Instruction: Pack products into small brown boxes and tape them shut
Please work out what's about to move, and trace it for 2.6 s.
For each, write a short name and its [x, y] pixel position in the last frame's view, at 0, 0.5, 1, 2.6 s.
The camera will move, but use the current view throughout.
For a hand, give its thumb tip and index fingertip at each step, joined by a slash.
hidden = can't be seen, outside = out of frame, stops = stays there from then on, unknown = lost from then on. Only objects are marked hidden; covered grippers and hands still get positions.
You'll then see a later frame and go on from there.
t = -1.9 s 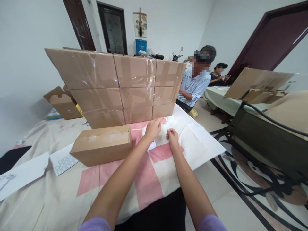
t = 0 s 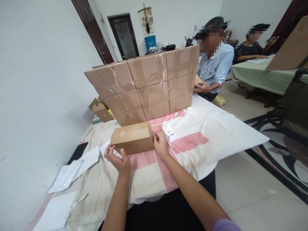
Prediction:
left hand: [123, 150]/[115, 145] [122, 149]/[114, 145] [118, 147]/[119, 145] [117, 147]/[118, 147]
right hand: [155, 136]/[151, 136] [154, 139]/[153, 140] [153, 140]/[153, 142] [151, 141]/[154, 142]

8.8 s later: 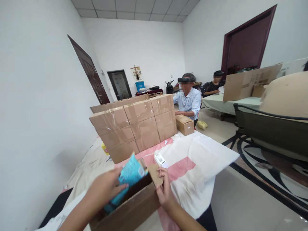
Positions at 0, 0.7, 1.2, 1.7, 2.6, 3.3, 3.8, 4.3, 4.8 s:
small brown cardboard box: [129, 202] [125, 194] [128, 194] [132, 200] [133, 182] [133, 174] [125, 178] stops
blue snack packet: [127, 178] [130, 200] hidden hidden hidden hidden hidden hidden hidden
right hand: [158, 185]/[159, 178] [151, 200]/[145, 193] [149, 184]/[146, 163] [150, 178]/[143, 175] [159, 160]/[157, 156] unknown

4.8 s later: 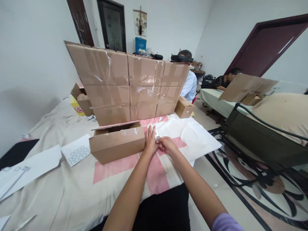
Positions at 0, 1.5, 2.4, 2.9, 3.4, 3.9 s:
strip of clear tape: hidden hidden [161, 141] [161, 141] [156, 145] [142, 150]
left hand: [157, 140]/[155, 126] [158, 142]/[156, 128] [160, 140]/[160, 140] [161, 140]/[161, 141] [149, 143]/[149, 143] [145, 149]/[142, 144]
right hand: [156, 137]/[158, 142] [156, 139]/[156, 139] [163, 142]/[161, 144] [163, 143]/[160, 144] [162, 141]/[165, 141] [146, 151]/[147, 148]

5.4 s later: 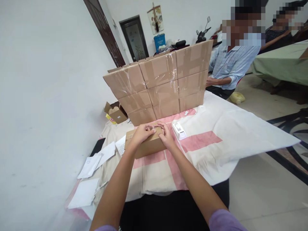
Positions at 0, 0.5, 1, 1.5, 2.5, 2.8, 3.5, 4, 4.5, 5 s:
small brown cardboard box: [146, 141] [146, 141] [146, 140] [145, 140] [156, 129] stops
white label sheet: [121, 146] [121, 146] [121, 146] [121, 146] [122, 144] [127, 142] [133, 137] [138, 142] [133, 145] [138, 146]
left hand: [156, 131]/[155, 127] [155, 129]/[154, 124] [154, 128]/[154, 124] [153, 134]/[154, 133] [134, 143]/[134, 141] [131, 146]/[128, 143] [130, 150]/[131, 145] [136, 150]/[136, 146] [125, 147]/[128, 146] [133, 149]/[135, 148]
right hand: [159, 134]/[158, 124] [160, 134]/[159, 123] [158, 136]/[160, 123] [154, 144]/[159, 124] [157, 135]/[169, 120] [157, 136]/[168, 123] [137, 146]/[140, 146] [136, 150]/[136, 150] [137, 147]/[137, 147] [135, 148]/[136, 151]

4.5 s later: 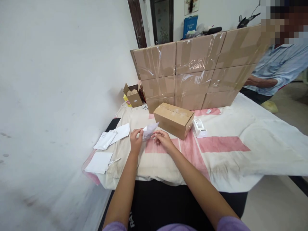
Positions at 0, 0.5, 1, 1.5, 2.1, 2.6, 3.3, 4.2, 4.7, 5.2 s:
small white sticker: hidden hidden hidden hidden hidden hidden hidden hidden [185, 131] [196, 126]
left hand: [142, 131]/[144, 131] [150, 135]/[151, 135] [146, 132]/[147, 136] [142, 131]/[143, 136] [149, 134]/[150, 137] [138, 130]/[140, 133] [144, 133]/[150, 136] [146, 134]/[151, 136] [144, 134]/[149, 131] [164, 114]/[153, 107]
right hand: [154, 134]/[154, 134] [153, 135]/[152, 138] [153, 138]/[153, 142] [154, 137]/[153, 136] [151, 137]/[151, 138] [152, 138]/[150, 139] [151, 138]/[148, 139] [151, 140]/[150, 134] [185, 131]/[184, 130] [198, 127]/[196, 125]

